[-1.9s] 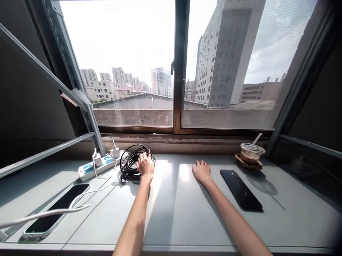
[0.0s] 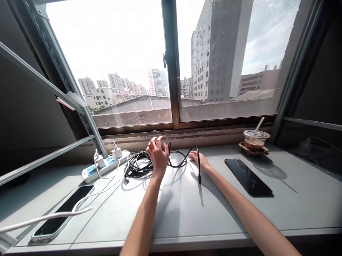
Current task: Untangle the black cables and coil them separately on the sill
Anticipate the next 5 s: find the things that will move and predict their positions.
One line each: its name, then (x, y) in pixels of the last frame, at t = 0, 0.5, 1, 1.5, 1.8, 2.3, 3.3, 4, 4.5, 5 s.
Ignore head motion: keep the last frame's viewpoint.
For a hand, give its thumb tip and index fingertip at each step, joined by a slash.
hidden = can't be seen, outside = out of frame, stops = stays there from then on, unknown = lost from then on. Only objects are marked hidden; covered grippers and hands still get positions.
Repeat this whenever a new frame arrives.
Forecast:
black HDMI cable: (176, 157) (179, 159) (194, 162) (189, 164) (188, 162) (195, 131) (208, 125) (197, 150) (180, 149) (188, 135)
left hand: (166, 144)/(162, 138) (167, 148)/(169, 141) (214, 175)/(211, 172) (150, 156)/(142, 153) (143, 145)/(144, 142) (125, 146)/(124, 146) (169, 149)/(164, 140) (195, 158)/(194, 163) (166, 146)/(169, 146) (144, 141)/(150, 146)
right hand: (189, 153)/(189, 153) (202, 141)/(187, 148) (201, 148)/(194, 145) (198, 157)/(197, 149) (198, 152)/(196, 145) (209, 113)/(208, 110) (255, 89)/(253, 82) (206, 110)/(203, 110) (169, 159)/(173, 157) (189, 121)/(185, 123)

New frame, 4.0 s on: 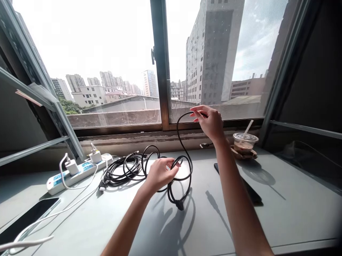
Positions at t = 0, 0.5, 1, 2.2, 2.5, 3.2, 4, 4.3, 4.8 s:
black HDMI cable: (183, 155) (167, 153) (175, 138) (186, 149) (181, 128) (187, 149) (195, 160) (198, 155) (193, 151)
black HDMI cable: (142, 162) (138, 164) (139, 156) (146, 166) (142, 159) (145, 165) (143, 159) (145, 160) (137, 156)
left hand: (180, 165)/(180, 170) (150, 150)/(154, 150) (125, 144)/(132, 150) (135, 146)/(139, 149) (129, 152)/(135, 153) (134, 149)/(137, 153) (126, 143)/(131, 144) (132, 144)/(135, 145) (111, 141)/(118, 142)
right hand: (194, 111)/(191, 111) (153, 165)/(158, 163) (176, 123)/(172, 125) (154, 138)/(154, 145) (204, 103)/(194, 107) (179, 130)/(176, 124) (156, 162)/(164, 158) (158, 136)/(165, 135) (181, 126)/(183, 129)

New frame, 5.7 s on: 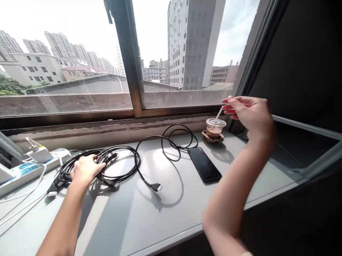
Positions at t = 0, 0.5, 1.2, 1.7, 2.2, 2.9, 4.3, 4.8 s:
black HDMI cable: (167, 148) (169, 145) (154, 164) (150, 169) (146, 174) (163, 155) (160, 160) (151, 129)
black HDMI cable: (116, 165) (114, 162) (116, 164) (124, 167) (126, 166) (77, 158) (68, 169) (68, 169)
left hand: (103, 161)/(97, 160) (95, 149)/(97, 145) (111, 146)/(110, 151) (119, 163)/(115, 162) (121, 160)/(117, 160) (59, 161)/(57, 161) (114, 147)/(125, 149) (122, 137)/(134, 141)
right hand: (228, 98)/(222, 103) (164, 132)/(174, 129) (141, 152)/(145, 139) unknown

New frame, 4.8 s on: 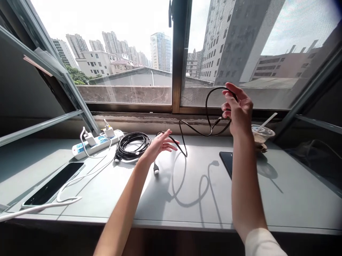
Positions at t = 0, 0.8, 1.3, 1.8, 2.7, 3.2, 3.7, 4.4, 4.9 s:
black HDMI cable: (198, 127) (176, 110) (159, 106) (175, 117) (188, 122) (205, 111) (199, 95) (183, 99) (186, 105)
left hand: (171, 129)/(175, 133) (166, 99)/(172, 108) (171, 96)/(174, 98) (172, 111)/(182, 114) (172, 100)/(170, 115) unknown
right hand: (224, 96)/(224, 86) (209, 94)/(208, 81) (160, 127)/(154, 124) (177, 111)/(176, 103) (188, 113)/(181, 102) (190, 112)/(183, 99) (201, 98)/(203, 82) (187, 102)/(183, 107) (173, 106)/(166, 102)

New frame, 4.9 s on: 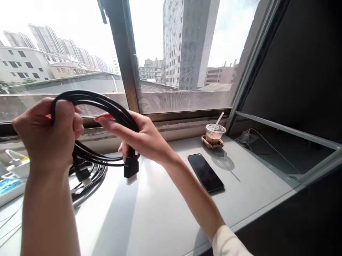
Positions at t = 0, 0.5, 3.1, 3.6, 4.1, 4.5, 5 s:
black HDMI cable: (96, 129) (112, 135) (138, 165) stops
black HDMI cable: hidden hidden (52, 182) (58, 206) (65, 237) outside outside
thin black coiled cable: hidden hidden (71, 181) (70, 201) (69, 229) outside (88, 251)
right hand: (99, 126)/(91, 120) (125, 111)/(120, 101) (134, 142)/(135, 145) (134, 143)/(135, 146) (115, 143)/(120, 143) (70, 211)/(78, 181) (101, 220)/(102, 192)

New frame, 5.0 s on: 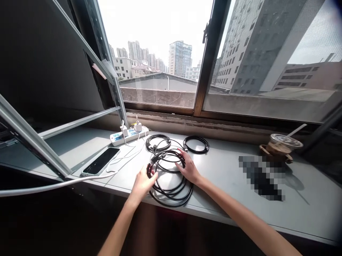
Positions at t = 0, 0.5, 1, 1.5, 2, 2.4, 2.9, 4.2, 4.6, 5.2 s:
black HDMI cable: (171, 181) (186, 168) (170, 173) (185, 173) (186, 173) (194, 170) (244, 152) (233, 161) (199, 154) (195, 159)
thin black coiled cable: (168, 174) (176, 163) (168, 168) (167, 163) (164, 162) (167, 165) (163, 167) (159, 134) (160, 137) (162, 138)
left hand: (158, 171)/(154, 170) (172, 159)/(173, 156) (154, 167)/(155, 167) (181, 178)/(186, 166) (181, 180)/(184, 170) (163, 174)/(162, 167) (158, 173)/(154, 174) (150, 130)/(146, 127) (167, 132)/(171, 139) (182, 143)/(182, 143)
right hand: (175, 163)/(177, 149) (186, 151)/(185, 144) (178, 160)/(173, 152) (194, 147)/(179, 149) (189, 151)/(190, 158) (195, 147)/(195, 154) (234, 132)/(229, 143) (227, 132)/(221, 143) (211, 136)/(210, 143) (206, 137)/(196, 143)

